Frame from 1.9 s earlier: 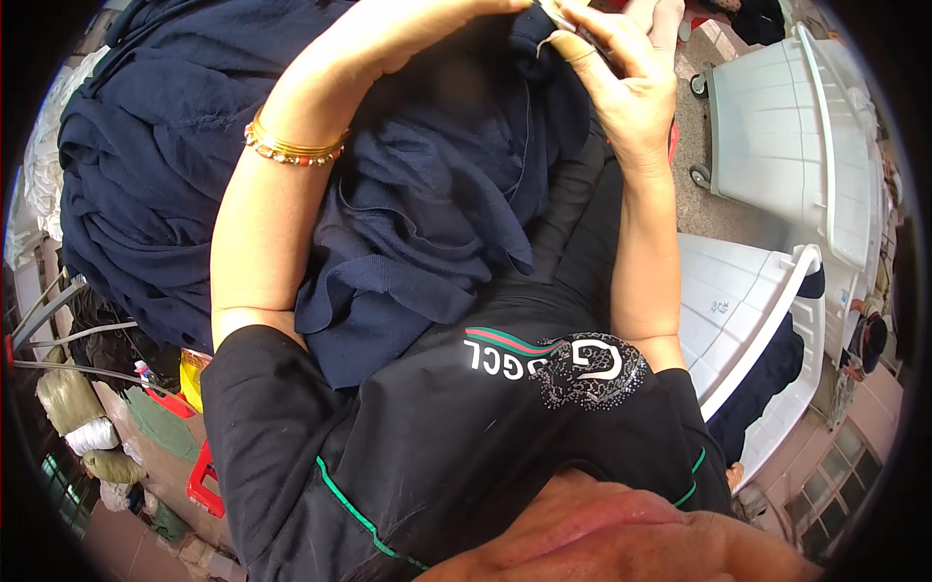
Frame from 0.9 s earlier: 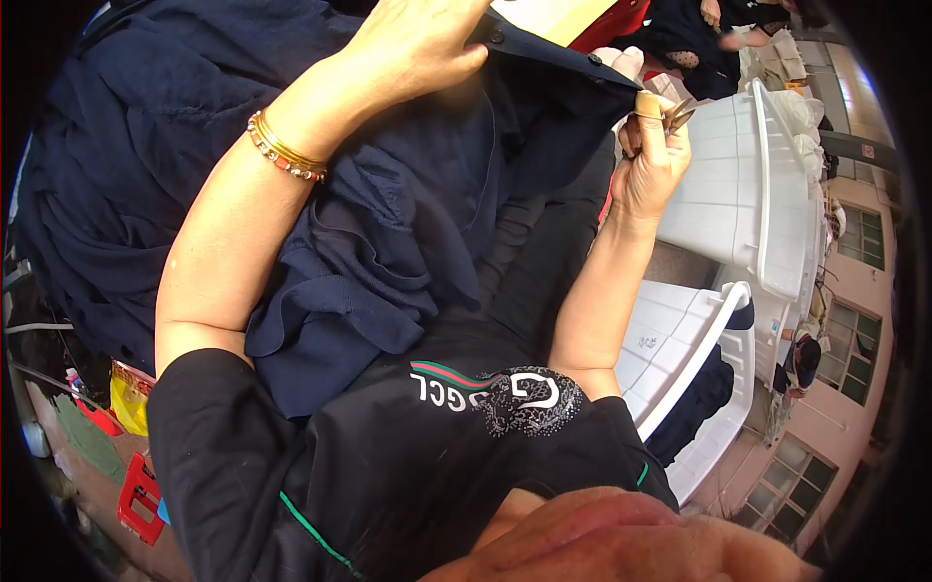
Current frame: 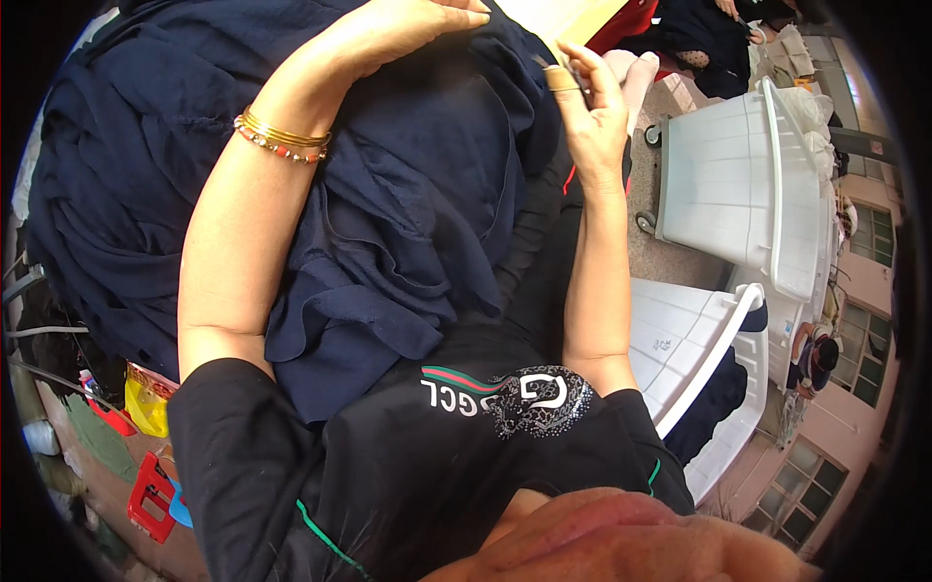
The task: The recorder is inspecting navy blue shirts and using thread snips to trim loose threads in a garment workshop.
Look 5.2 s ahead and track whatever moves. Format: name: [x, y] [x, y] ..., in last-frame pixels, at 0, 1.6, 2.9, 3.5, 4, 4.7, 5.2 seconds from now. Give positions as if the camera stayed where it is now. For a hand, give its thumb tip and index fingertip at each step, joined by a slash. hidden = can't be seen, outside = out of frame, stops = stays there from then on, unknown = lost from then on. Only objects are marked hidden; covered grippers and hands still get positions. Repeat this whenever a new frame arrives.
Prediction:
metal thread snips: [578, 76] [563, 197] [618, 219] [462, 293] [408, 356] [569, 215] [596, 227]
navy blue shirt: [488, 80] outside hidden hidden hidden hidden hidden
navy blue shirt: hidden [371, 151] [397, 251] [364, 258] [361, 230] [431, 203] [476, 208]
left hand: [478, 22]/[485, 32] outside [273, 532]/[269, 460] [435, 123]/[419, 109] [412, 88]/[400, 83] [454, 85]/[439, 77] [516, 112]/[535, 117]
right hand: [542, 71]/[558, 49] [544, 196]/[545, 171] [598, 220]/[584, 155] [427, 306]/[435, 288] [399, 375]/[432, 352] [539, 205]/[533, 197] [569, 214]/[578, 195]

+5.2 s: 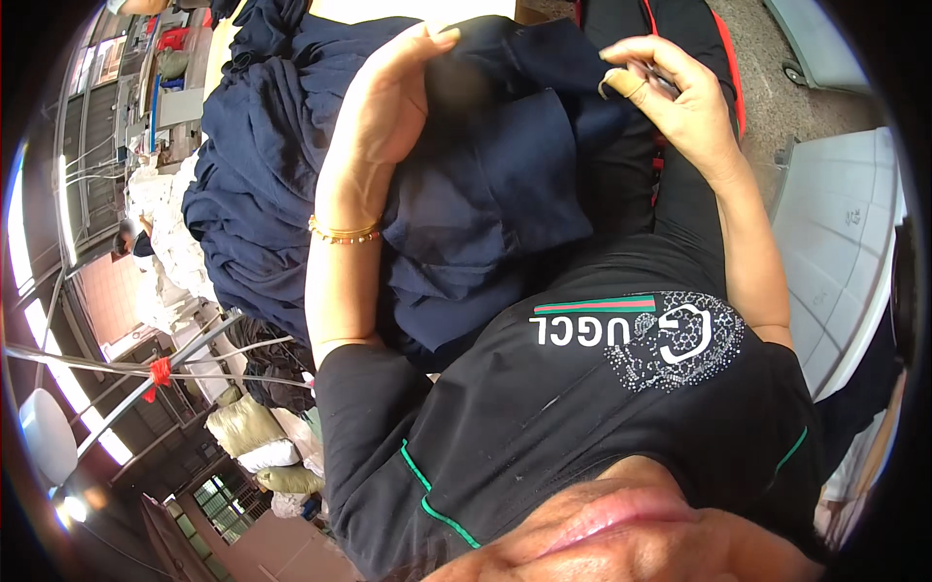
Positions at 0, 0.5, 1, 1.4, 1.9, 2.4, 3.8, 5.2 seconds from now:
metal thread snips: [650, 76] [566, 46] [557, 38] [540, 39] [535, 15] [586, 18] outside [710, 27]
navy blue shirt: [510, 124] [493, 111] [496, 119] [494, 119] [507, 119] [514, 113] [469, 106] [322, 43]
left hand: [429, 44]/[453, 31] [424, 48]/[453, 27] [419, 47]/[449, 29] [415, 50]/[449, 30] [447, 45]/[468, 42] [450, 43]/[470, 47] [379, 67]/[397, 59] [182, 1]/outside
right hand: [609, 78]/[607, 55] [547, 58]/[535, 20] [548, 54]/[533, 5] [532, 55]/[513, 9] [528, 33]/[517, 5] [549, 36]/[539, 1] [501, 17]/[507, 8] [684, 26]/[678, 1]

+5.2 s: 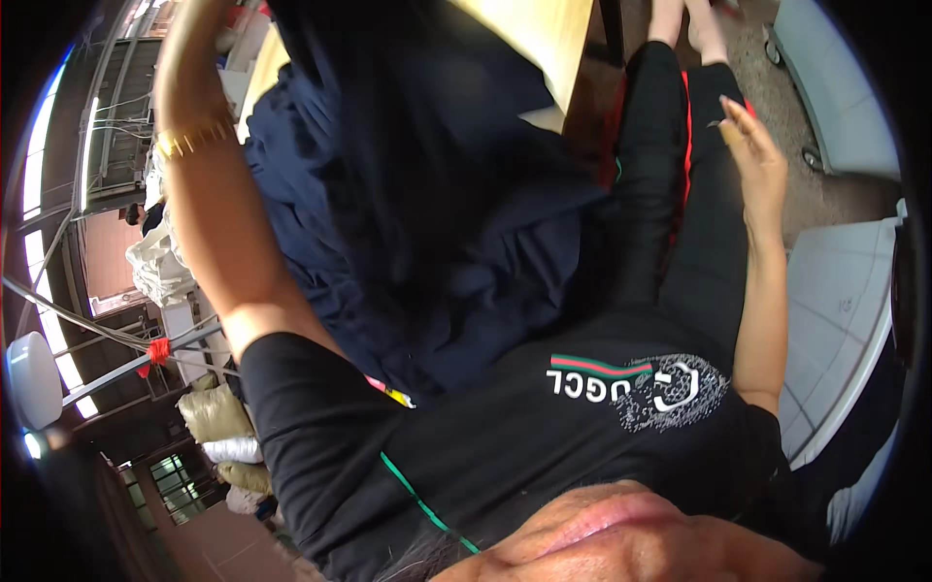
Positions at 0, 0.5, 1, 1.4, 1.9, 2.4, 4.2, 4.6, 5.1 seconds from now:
metal thread snips: [740, 122] [648, 150] [675, 153] [704, 183] [695, 192] [641, 165] [614, 124] [583, 113] [570, 101]
navy blue shirt: hidden [476, 181] [515, 186] [551, 187] [555, 193] [555, 202] [545, 174] [539, 167] [534, 162]
left hand: outside [441, 99]/[442, 85] [404, 44]/[424, 53] [578, 119]/[569, 114] [492, 279]/[487, 265] [550, 124]/[540, 100] [525, 94]/[529, 95] [512, 85]/[519, 87] [503, 86]/[510, 85]
right hand: [717, 119]/[715, 94] [631, 155]/[621, 130] [641, 159]/[641, 163] [680, 191]/[681, 192] [674, 189]/[668, 191] [616, 172]/[607, 145] [593, 124]/[596, 98] [569, 114]/[571, 87] [556, 103]/[555, 80]

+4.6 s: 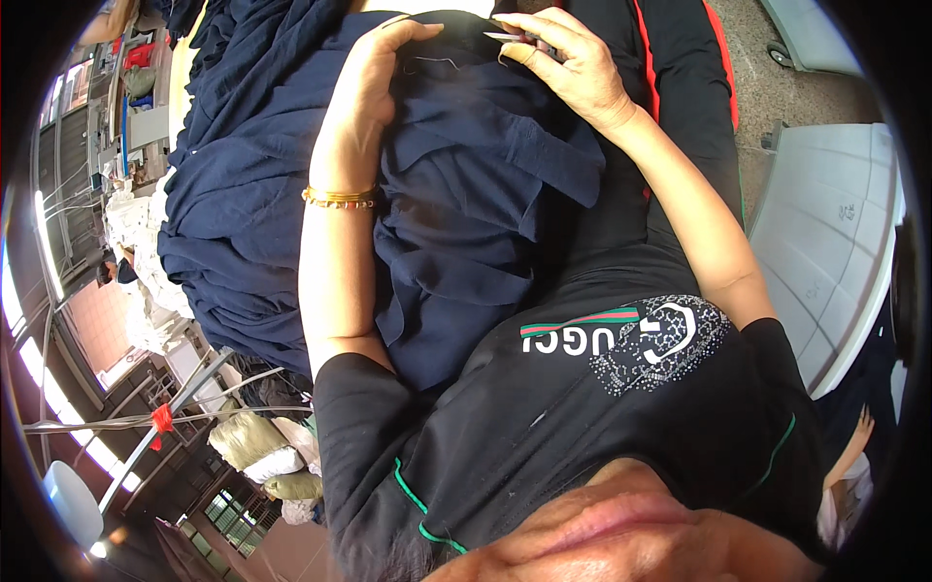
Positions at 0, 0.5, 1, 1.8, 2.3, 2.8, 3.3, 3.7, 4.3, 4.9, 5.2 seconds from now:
metal thread snips: [521, 41] [502, 31] [526, 26] [476, 22] [441, 30] [627, 24] [665, 51] [533, 83] outside [633, 224] [520, 283]
navy blue shirt: [481, 113] [474, 108] [475, 106] [411, 118] [409, 120] [404, 102] [291, 92] [223, 96] hidden hidden hidden
navy blue shirt: hidden hidden hidden hidden hidden hidden [419, 165] [423, 165] [443, 117] [457, 211] [444, 223]
left hand: [429, 29]/[440, 29] [419, 32]/[429, 28] [448, 26]/[455, 20] [382, 42]/[412, 17] [392, 36]/[422, 8] [335, 49]/[366, 23] unknown
right hand: [504, 45]/[500, 14] [485, 36]/[478, 11] [488, 42]/[493, 39] [469, 38]/[446, 8] [445, 46]/[423, 17] [612, 31]/[603, 3] [649, 55]/[640, 30] [508, 116]/[486, 63] [565, 19]/[567, 22] [601, 332]/[590, 271] [511, 287]/[497, 288]

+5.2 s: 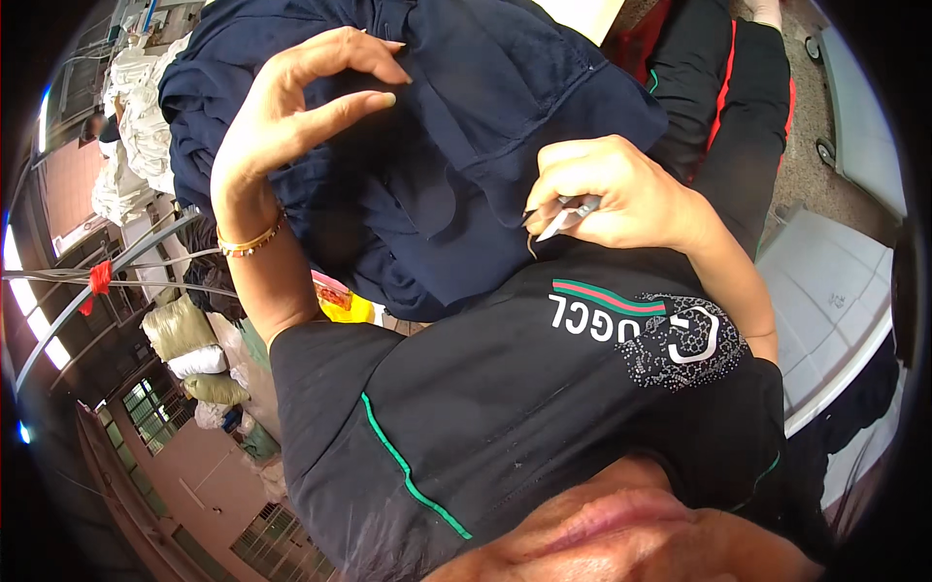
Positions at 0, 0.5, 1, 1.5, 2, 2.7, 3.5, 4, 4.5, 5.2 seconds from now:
metal thread snips: [568, 215] [539, 218] [645, 21] [623, 15] hidden [814, 157] [774, 61] [721, 52] [701, 41] [731, 39]
navy blue shirt: [488, 138] [498, 122] [512, 110] [519, 104] [521, 77] [621, 90] [630, 82] [610, 74] [617, 71] [598, 50]
left hand: [379, 95]/[389, 76] [507, 8]/[485, 4] [498, 19]/[509, 14] outside outside outside [649, 0]/[671, 3] outside outside outside
right hand: [555, 217]/[545, 211] [542, 224]/[525, 216] [598, 27]/[594, 6] [590, 26]/[579, 6] unknown

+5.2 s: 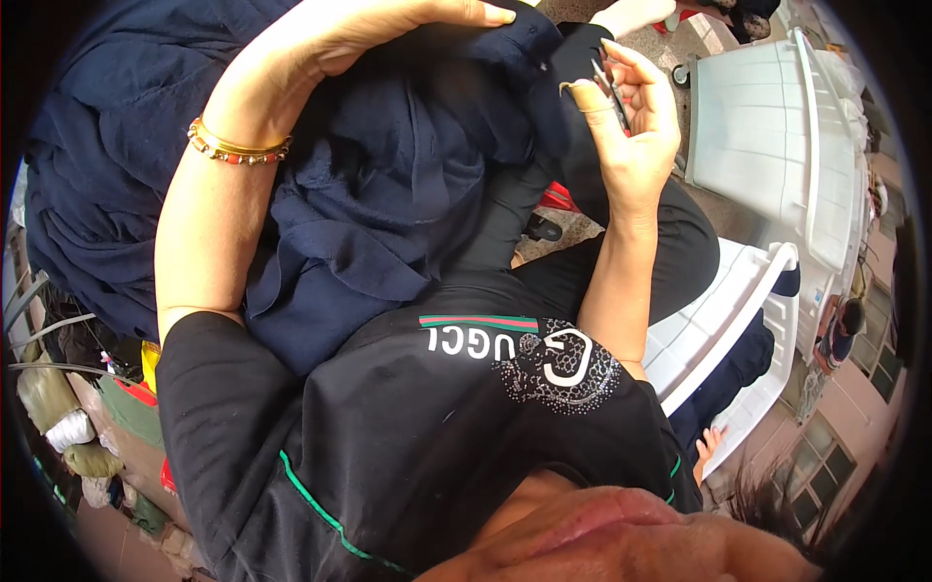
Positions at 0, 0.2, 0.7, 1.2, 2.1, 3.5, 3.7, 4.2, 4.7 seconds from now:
metal thread snips: [610, 93] [595, 82] [555, 54] [575, 58] [523, 46] [647, 72] [635, 74] [380, 99] [670, 82]
navy blue shirt: [459, 95] [457, 92] [447, 94] [459, 130] [410, 101] hidden hidden hidden hidden
navy blue shirt: hidden hidden hidden hidden hidden [294, 167] [294, 167] [284, 187] [400, 119]
left hand: [495, 15]/[515, 18] [484, 15]/[497, 18] [473, 21]/[483, 22] [524, 36]/[527, 31] outside unknown
right hand: [568, 84]/[600, 54] [546, 86]/[579, 43] [526, 69]/[545, 25] [537, 55]/[546, 45] [495, 48]/[517, 17] [618, 38]/[631, 21] [595, 39]/[601, 19] [344, 133]/[365, 71] [621, 94]/[615, 72]

